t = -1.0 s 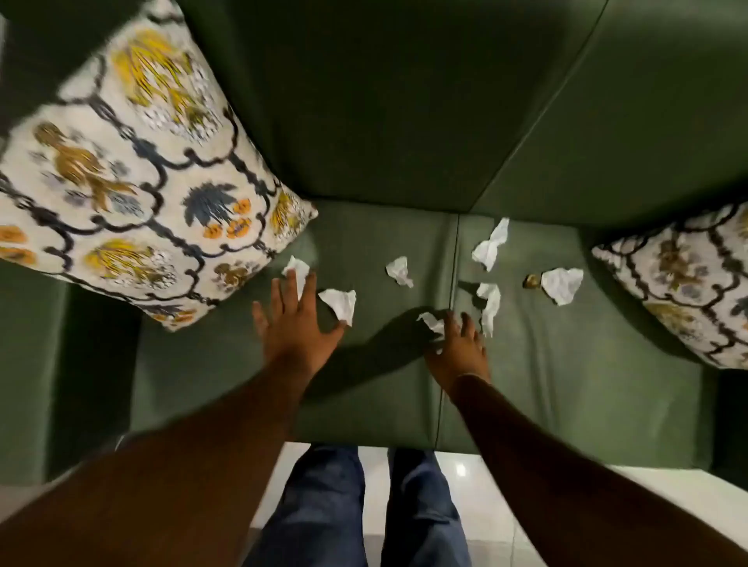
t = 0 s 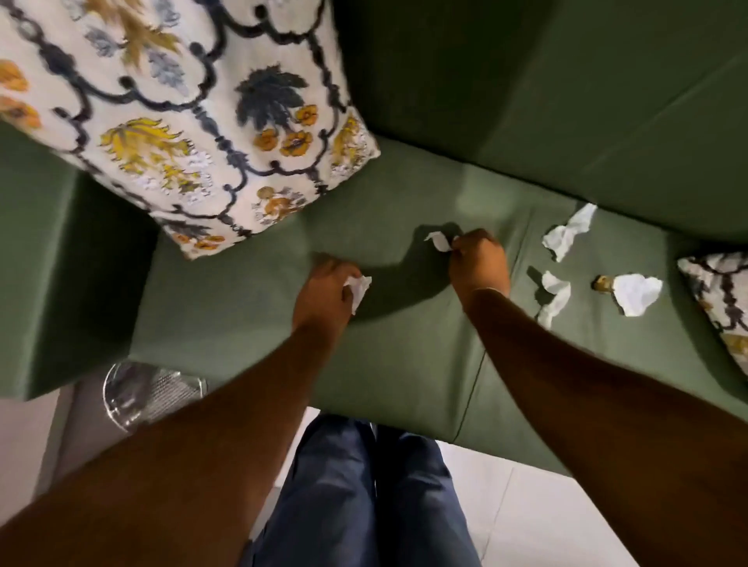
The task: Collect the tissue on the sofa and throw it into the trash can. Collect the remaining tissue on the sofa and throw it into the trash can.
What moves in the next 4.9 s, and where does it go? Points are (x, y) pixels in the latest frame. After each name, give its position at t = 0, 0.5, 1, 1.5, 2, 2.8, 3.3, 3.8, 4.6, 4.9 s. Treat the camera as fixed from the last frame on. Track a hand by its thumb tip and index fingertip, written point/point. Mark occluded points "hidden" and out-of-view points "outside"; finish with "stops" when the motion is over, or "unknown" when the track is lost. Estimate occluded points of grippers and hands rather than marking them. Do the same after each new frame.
crumpled white tissue: (356, 290) (190, 388) (136, 393) hidden hidden hidden hidden hidden hidden hidden
crumpled white tissue: (438, 241) (262, 338) hidden hidden hidden hidden hidden hidden hidden hidden
crumpled white tissue: (354, 341) (286, 359) (185, 418) (135, 369) hidden hidden hidden hidden hidden hidden
twisted white tissue: (554, 298) (554, 298) (554, 298) (554, 298) (554, 298) (571, 331) (599, 294) (577, 282) (348, 327) (148, 441)
small brown scrap: (602, 283) (602, 283) (602, 283) (602, 283) (602, 283) (602, 283) (602, 283) (589, 255) hidden hidden
left hand: (349, 289)/(357, 279) (179, 398)/(182, 388) (149, 411)/(124, 398) (148, 459)/(131, 432) (252, 382)/(242, 352) (520, 309)/(542, 262) (552, 264)/(581, 250) (470, 302)/(495, 297) (233, 404)/(250, 385) (132, 426)/(137, 414)
right hand: (460, 248)/(460, 243) (288, 339)/(277, 339) (185, 403)/(187, 407) (159, 398)/(167, 384) (369, 344)/(360, 326) (569, 347)/(582, 313) (618, 299)/(617, 295) (595, 283)/(600, 258) (350, 318)/(343, 313) (147, 421)/(141, 424)

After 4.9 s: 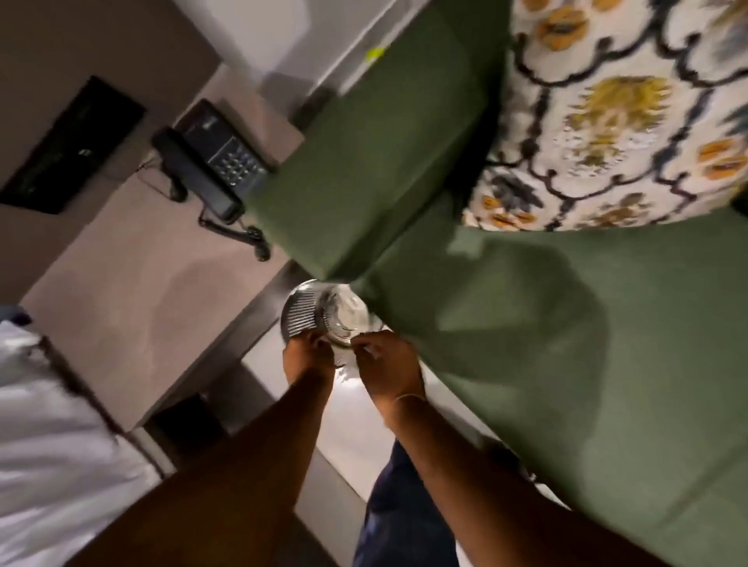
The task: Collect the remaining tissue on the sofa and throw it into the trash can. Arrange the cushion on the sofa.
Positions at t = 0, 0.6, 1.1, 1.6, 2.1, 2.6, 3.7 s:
twisted white tissue: (348, 368) (315, 312) hidden hidden hidden hidden hidden
floral patterned cushion: (619, 117) (619, 117) (619, 117) (612, 64) outside outside outside
left hand: (323, 344)/(326, 336) (290, 353)/(300, 337) (508, 274)/(490, 223) (674, 146)/(591, 83) outside outside/(715, 349) outside
right hand: (359, 350)/(348, 349) (327, 325)/(326, 313) (691, 210)/outside outside outside outside outside

